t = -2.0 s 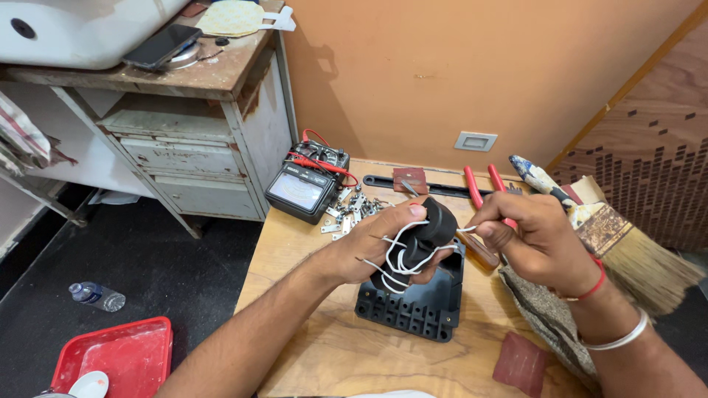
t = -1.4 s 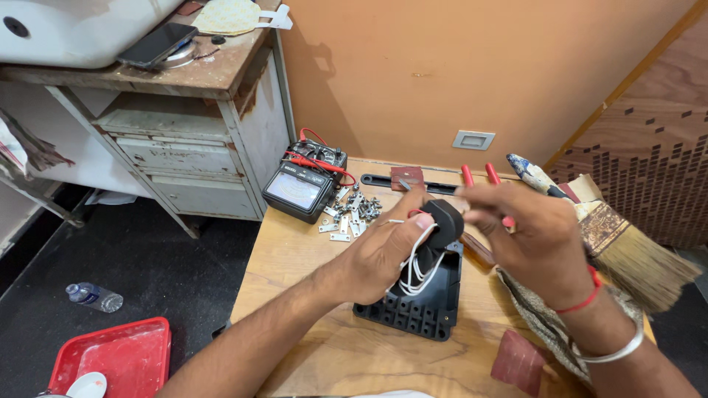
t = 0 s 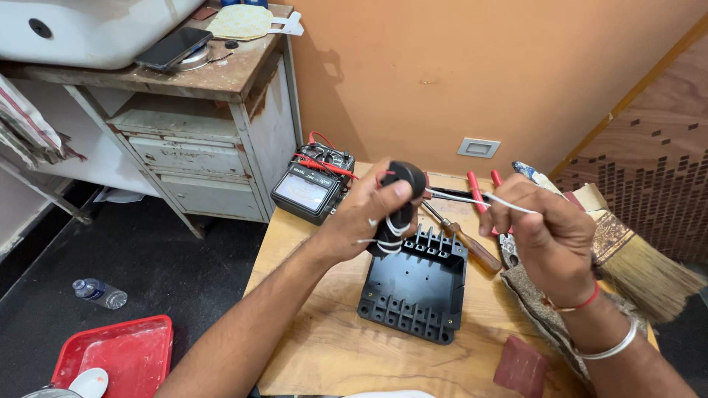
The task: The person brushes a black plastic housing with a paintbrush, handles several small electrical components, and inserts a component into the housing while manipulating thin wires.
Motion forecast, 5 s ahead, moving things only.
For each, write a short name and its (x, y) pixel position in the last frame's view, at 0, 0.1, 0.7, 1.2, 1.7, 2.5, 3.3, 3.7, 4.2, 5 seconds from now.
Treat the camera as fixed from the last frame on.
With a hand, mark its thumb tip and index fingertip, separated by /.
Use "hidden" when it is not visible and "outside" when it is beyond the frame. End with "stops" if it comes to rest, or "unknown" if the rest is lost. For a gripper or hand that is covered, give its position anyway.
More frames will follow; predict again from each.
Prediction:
black coil assembly: (398, 205) (403, 212) (408, 216) (421, 228) (398, 192) (347, 239) (353, 258) stops
thin white wire: (487, 200) (487, 208) (500, 196) (459, 306) (383, 254) (413, 229) (427, 216) (416, 209) (401, 189) (438, 205)
left hand: (405, 186)/(422, 185) (417, 208)/(425, 188) (414, 189)/(430, 195) (427, 205)/(426, 217) (398, 156)/(412, 172) (362, 243)/(337, 239) (422, 154)/(418, 175) (354, 132)/(353, 154) (345, 118)/(368, 124) (393, 206)/(411, 198)
right hand: (524, 225)/(505, 234) (505, 224)/(505, 226) (548, 208)/(518, 235) (497, 218)/(480, 236) (400, 312)/(413, 286) (451, 280)/(457, 270) (454, 255)/(452, 244) (446, 235)/(442, 249) (448, 227)/(445, 234) (474, 218)/(476, 220)

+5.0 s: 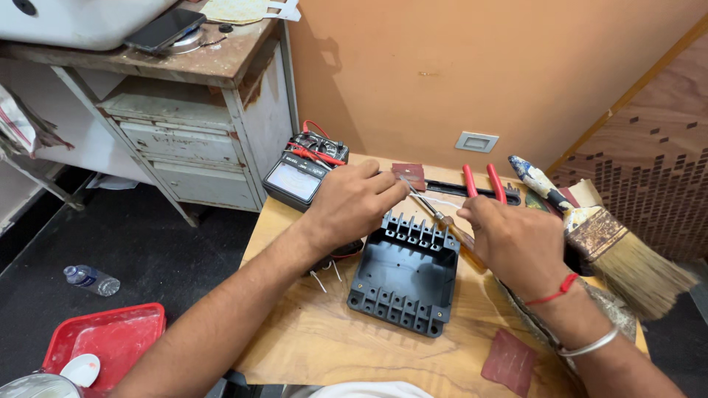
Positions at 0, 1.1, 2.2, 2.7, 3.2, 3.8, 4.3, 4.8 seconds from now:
thin white wire: (434, 200) (440, 191) (421, 210) (414, 211) (413, 211) (416, 202) (416, 216) (418, 214)
left hand: (388, 199)/(407, 192) (380, 189)/(392, 184) (362, 190)/(373, 186) (363, 189)/(371, 186) (361, 189)/(364, 183) (348, 182)/(359, 179) (371, 208)/(384, 197) (373, 218)/(393, 206)
right hand: (470, 214)/(471, 215) (494, 208)/(498, 207) (466, 231)/(456, 221) (462, 239)/(446, 224) (473, 239)/(454, 222) (477, 235)/(471, 217) (463, 245)/(444, 222) (466, 242)/(445, 223)

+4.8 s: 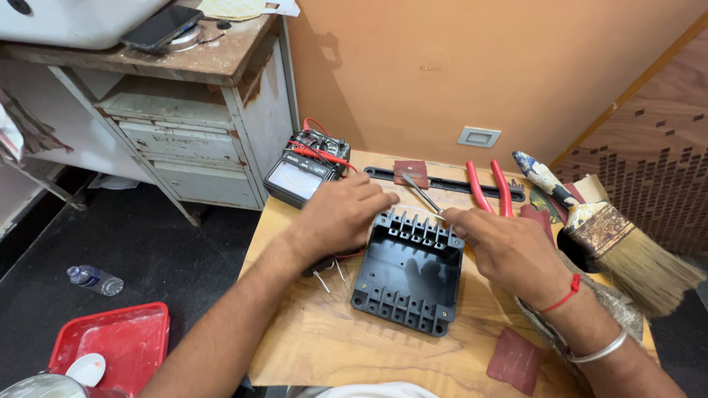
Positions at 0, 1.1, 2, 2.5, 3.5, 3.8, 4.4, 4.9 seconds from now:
black coil assembly: (332, 258) (332, 258) (332, 258) (332, 258) (332, 258) (332, 258) (332, 258) (322, 233)
thin white wire: (420, 211) (425, 213) (423, 195) (443, 210) (447, 199) (443, 189) (423, 190) (406, 187)
left hand: (374, 216)/(394, 204) (381, 215)/(394, 208) (351, 192)/(366, 187) (363, 217)/(375, 211) (362, 200)/(374, 192) (347, 182)/(356, 177) (331, 211)/(327, 198) (326, 249)/(314, 229)
right hand: (469, 239)/(448, 220) (469, 231)/(458, 217) (510, 217)/(479, 204) (529, 220)/(506, 203) (543, 207)/(527, 201) (545, 195)/(529, 193) (478, 209)/(485, 204) (465, 229)/(469, 221)

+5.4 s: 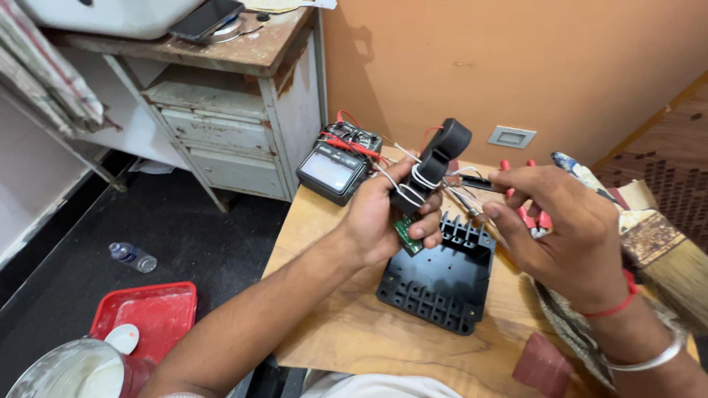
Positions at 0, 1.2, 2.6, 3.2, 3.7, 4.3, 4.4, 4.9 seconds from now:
black coil assembly: (429, 168) (441, 199) (447, 217) (429, 199) (432, 204) (442, 210) (442, 212) (442, 217)
thin white wire: (424, 177) (438, 203) (438, 221) (440, 218) (445, 226) (442, 212) (437, 218) (453, 225)
left hand: (407, 152)/(443, 178) (443, 214)/(437, 227) (450, 240)/(455, 245) (426, 212)/(425, 236) (424, 221)/(418, 248) (444, 233)/(441, 249) (446, 237)/(448, 253) (456, 245)/(425, 226)
right hand: (490, 202)/(498, 181) (472, 235)/(479, 227) (467, 243)/(471, 241) (474, 229)/(467, 236) (477, 239)/(477, 242) (458, 241)/(458, 237) (460, 237)/(463, 237) (476, 235)/(481, 206)

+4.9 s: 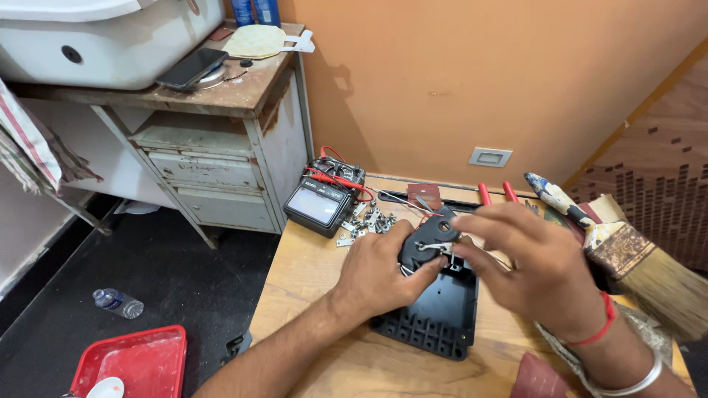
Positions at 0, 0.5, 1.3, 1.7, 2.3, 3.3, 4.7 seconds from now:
black coil assembly: (429, 240) (434, 245) (414, 218) (393, 205) (405, 209) (438, 241) (437, 242)
thin white wire: (438, 247) (438, 259) (421, 228) (431, 226) (445, 228) (435, 267) (441, 238)
left hand: (444, 266)/(415, 249) (438, 272)/(412, 245) (420, 240)/(410, 220) (384, 233)/(400, 235) (415, 241)/(428, 215) (447, 277)/(451, 246) (440, 284)/(442, 272)
right hand: (460, 255)/(461, 228) (439, 281)/(457, 271) (442, 264)/(432, 254) (538, 231)/(533, 268) (502, 240)/(498, 223) (463, 255)/(451, 246) (458, 275)/(454, 274)

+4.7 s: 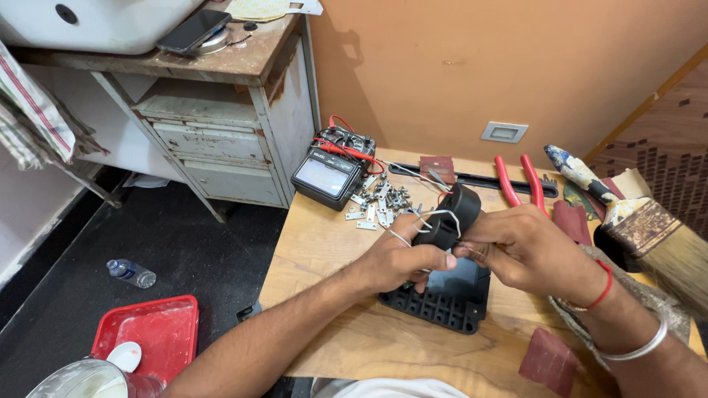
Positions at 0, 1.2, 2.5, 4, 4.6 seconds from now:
black coil assembly: (447, 222) (428, 209) (432, 223) (423, 211) (440, 210)
thin white wire: (451, 218) (434, 194) (442, 209) (435, 199) (436, 239)
left hand: (449, 265)/(452, 253) (407, 194)/(432, 235) (440, 222)/(436, 262) (433, 214)/(415, 250) (456, 248)/(443, 232)
right hand: (468, 256)/(464, 255) (480, 208)/(487, 212) (449, 234)/(463, 209) (478, 225)/(486, 216) (464, 234)/(463, 223)

